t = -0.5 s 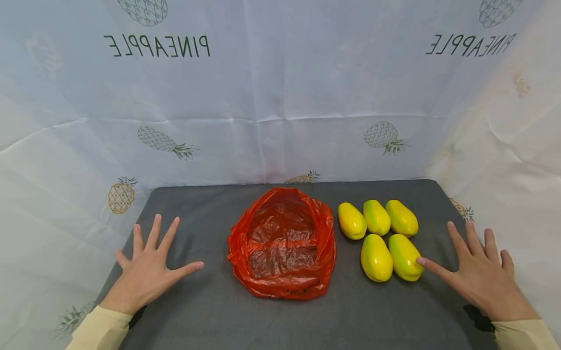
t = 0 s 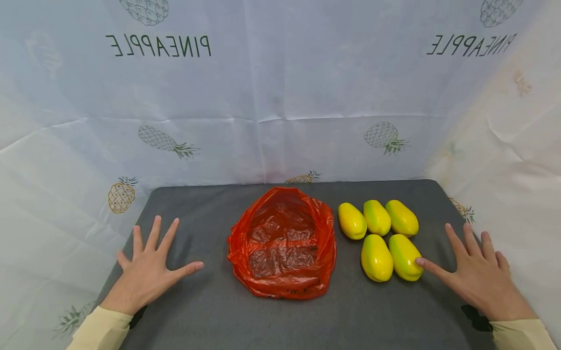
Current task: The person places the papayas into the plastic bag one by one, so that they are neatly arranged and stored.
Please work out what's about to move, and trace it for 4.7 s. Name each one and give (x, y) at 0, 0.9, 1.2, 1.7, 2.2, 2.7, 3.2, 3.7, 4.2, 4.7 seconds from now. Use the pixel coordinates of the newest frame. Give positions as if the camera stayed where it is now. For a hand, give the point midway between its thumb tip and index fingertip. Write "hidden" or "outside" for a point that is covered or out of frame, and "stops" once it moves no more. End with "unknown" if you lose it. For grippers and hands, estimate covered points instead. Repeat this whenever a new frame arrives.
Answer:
yellow papaya: (405, 258) (405, 258) (405, 258) (406, 257) (404, 256) (408, 254) (392, 234) (348, 219) (309, 210) (278, 216)
right hand: (443, 243) (417, 249) (414, 248) (411, 250) (407, 250) (412, 248) (392, 228) (347, 214) (307, 206) (275, 215)

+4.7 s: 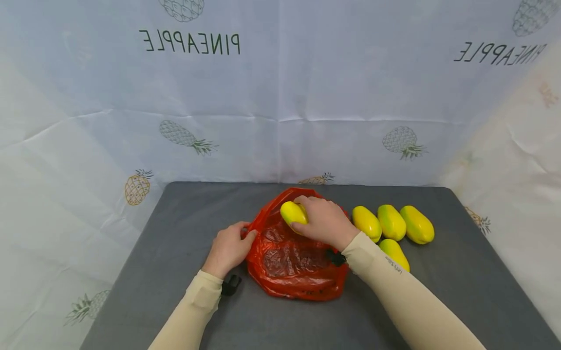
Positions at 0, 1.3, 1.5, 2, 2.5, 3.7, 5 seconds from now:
yellow papaya: (295, 217) (280, 219) (280, 219) (280, 219) (285, 220) stops
right hand: (292, 216) (277, 218) (276, 218) (277, 218) (292, 214) (390, 256) (385, 258)

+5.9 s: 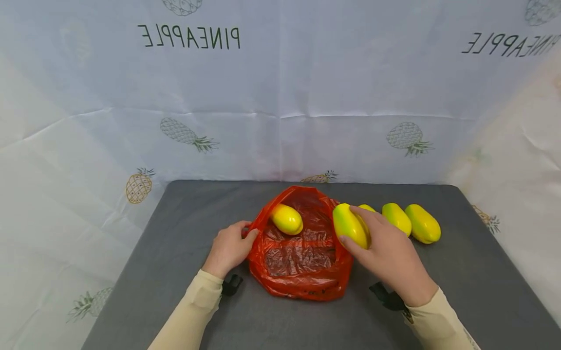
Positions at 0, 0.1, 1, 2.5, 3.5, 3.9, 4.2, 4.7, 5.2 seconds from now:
yellow papaya: (351, 227) (341, 226) (284, 240) (273, 251) (278, 253) stops
right hand: (347, 225) (337, 224) (280, 240) (267, 253) (321, 222) (394, 206) (419, 205) (431, 211) (432, 214)

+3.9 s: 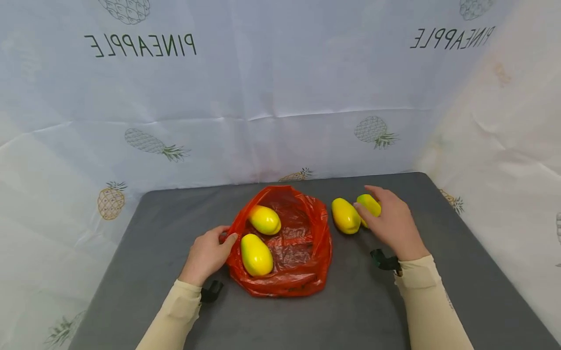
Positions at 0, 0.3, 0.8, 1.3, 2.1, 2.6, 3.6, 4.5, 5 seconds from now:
yellow papaya: (390, 211) (390, 211) (393, 211) (394, 210) (394, 210) (395, 211) (401, 210) (405, 206) (397, 203)
right hand: (363, 198) (387, 195) (400, 200) (400, 202) (399, 204) (399, 205) (407, 203) (413, 199) (402, 196)

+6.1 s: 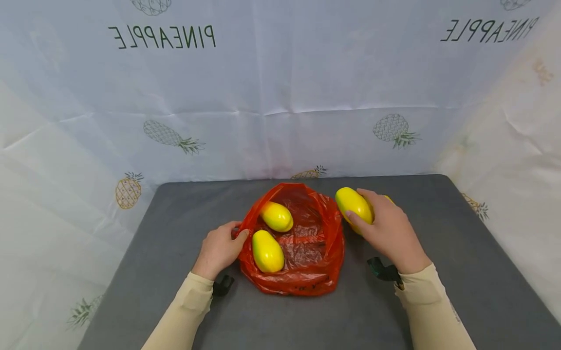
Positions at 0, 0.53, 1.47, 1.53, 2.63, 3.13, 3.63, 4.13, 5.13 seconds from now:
yellow papaya: (354, 207) (317, 205) (297, 206) (297, 206) (289, 208) (290, 206) (295, 209) (301, 211) (301, 211)
right hand: (354, 203) (317, 201) (297, 204) (296, 204) (290, 208) (292, 207) (297, 207) (356, 198) (393, 205)

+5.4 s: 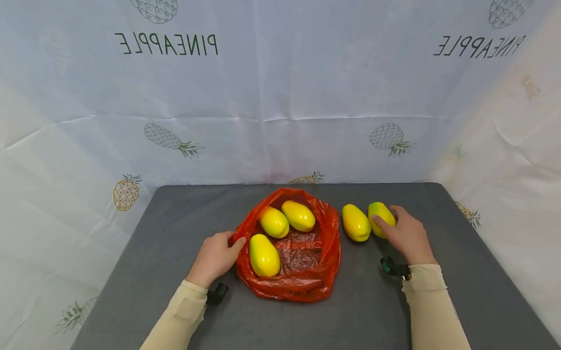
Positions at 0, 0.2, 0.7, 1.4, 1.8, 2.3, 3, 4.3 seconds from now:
yellow papaya: (382, 220) (382, 219) (384, 219) (383, 207) (362, 208) (331, 217) (302, 241) (298, 259)
right hand: (386, 214) (386, 215) (389, 213) (385, 203) (363, 205) (330, 216) (298, 242) (295, 261)

